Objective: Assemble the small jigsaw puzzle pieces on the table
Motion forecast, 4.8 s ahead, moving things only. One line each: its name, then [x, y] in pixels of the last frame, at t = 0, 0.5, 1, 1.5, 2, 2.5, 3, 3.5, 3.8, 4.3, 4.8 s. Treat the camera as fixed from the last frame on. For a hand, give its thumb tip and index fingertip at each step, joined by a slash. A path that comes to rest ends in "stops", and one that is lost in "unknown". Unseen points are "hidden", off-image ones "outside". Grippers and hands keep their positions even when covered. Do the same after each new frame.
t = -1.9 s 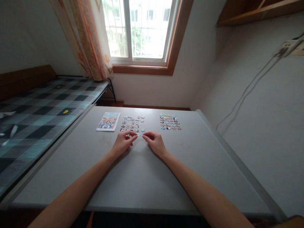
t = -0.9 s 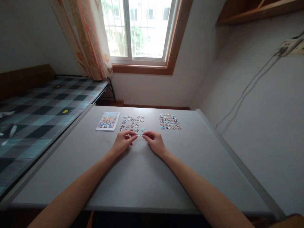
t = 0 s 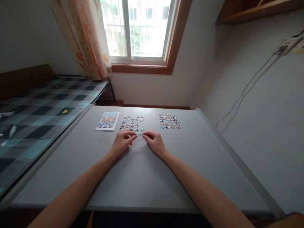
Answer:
light blue jigsaw piece: [140, 135] [140, 135] [140, 135] [140, 135] [140, 134] [140, 134] [140, 135] [152, 115] [150, 116] [147, 128] [147, 129]
left hand: [138, 136]/[137, 137] [138, 136]/[137, 136] [138, 136]/[137, 136] [137, 135]/[137, 136] [136, 134]/[136, 135] [137, 135]/[137, 135] [137, 135]/[137, 136] [137, 138]/[137, 140] [139, 142]/[140, 143] [144, 142]/[144, 141] [143, 140]/[144, 133]
right hand: [143, 135]/[141, 136] [143, 136]/[141, 137] [142, 136]/[141, 137] [142, 136]/[141, 137] [143, 136]/[142, 136] [142, 136]/[141, 136] [142, 136]/[141, 136] [155, 116]/[154, 118] [153, 118]/[152, 119] [150, 128]/[148, 129] [150, 129]/[148, 132]

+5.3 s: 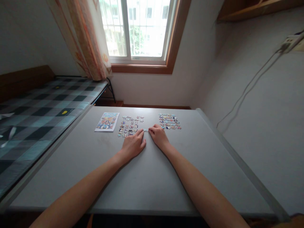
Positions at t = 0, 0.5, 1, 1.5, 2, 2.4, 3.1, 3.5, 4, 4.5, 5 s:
left hand: [144, 140]/[145, 132] [144, 140]/[145, 132] [144, 139]/[145, 132] [144, 139]/[145, 132] [144, 139]/[144, 132] [142, 141]/[137, 146] stops

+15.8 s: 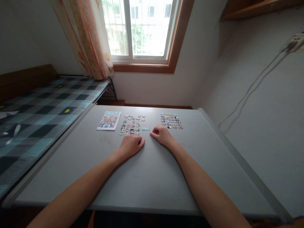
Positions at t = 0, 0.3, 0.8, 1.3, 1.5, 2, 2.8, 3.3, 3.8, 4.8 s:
blue patterned jigsaw piece: [130, 118] [130, 118] [130, 118] [130, 118] [130, 118] [130, 118] [131, 119] [151, 129] [153, 131] [154, 132]
left hand: [144, 140]/[139, 145] [146, 143]/[139, 148] [147, 144]/[140, 149] [146, 144]/[141, 149] [146, 144]/[141, 149] [147, 144]/[141, 149] [147, 144]/[141, 149] [147, 144]/[141, 147] [148, 145]/[149, 134] [149, 146]/[150, 134]
right hand: [151, 133]/[154, 135] [151, 134]/[153, 136] [142, 125]/[141, 126] [132, 118]/[131, 117] [131, 118]/[130, 117] [130, 120]/[130, 119] [132, 121]/[131, 120] [152, 130]/[153, 128] [154, 132]/[155, 131] [155, 131]/[153, 131]

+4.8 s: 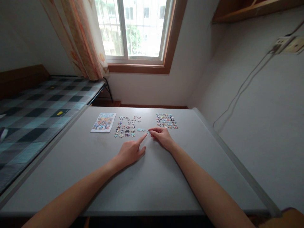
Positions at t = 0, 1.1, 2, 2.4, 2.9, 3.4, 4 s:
blue patterned jigsaw piece: [149, 132] [149, 133] [149, 133] [149, 133] [149, 133] [148, 129] [145, 128]
left hand: [144, 147]/[145, 134] [144, 147]/[144, 134] [144, 147]/[144, 134] [144, 147]/[144, 135] [144, 147]/[144, 135] [141, 141]/[143, 131] [144, 142]/[142, 131]

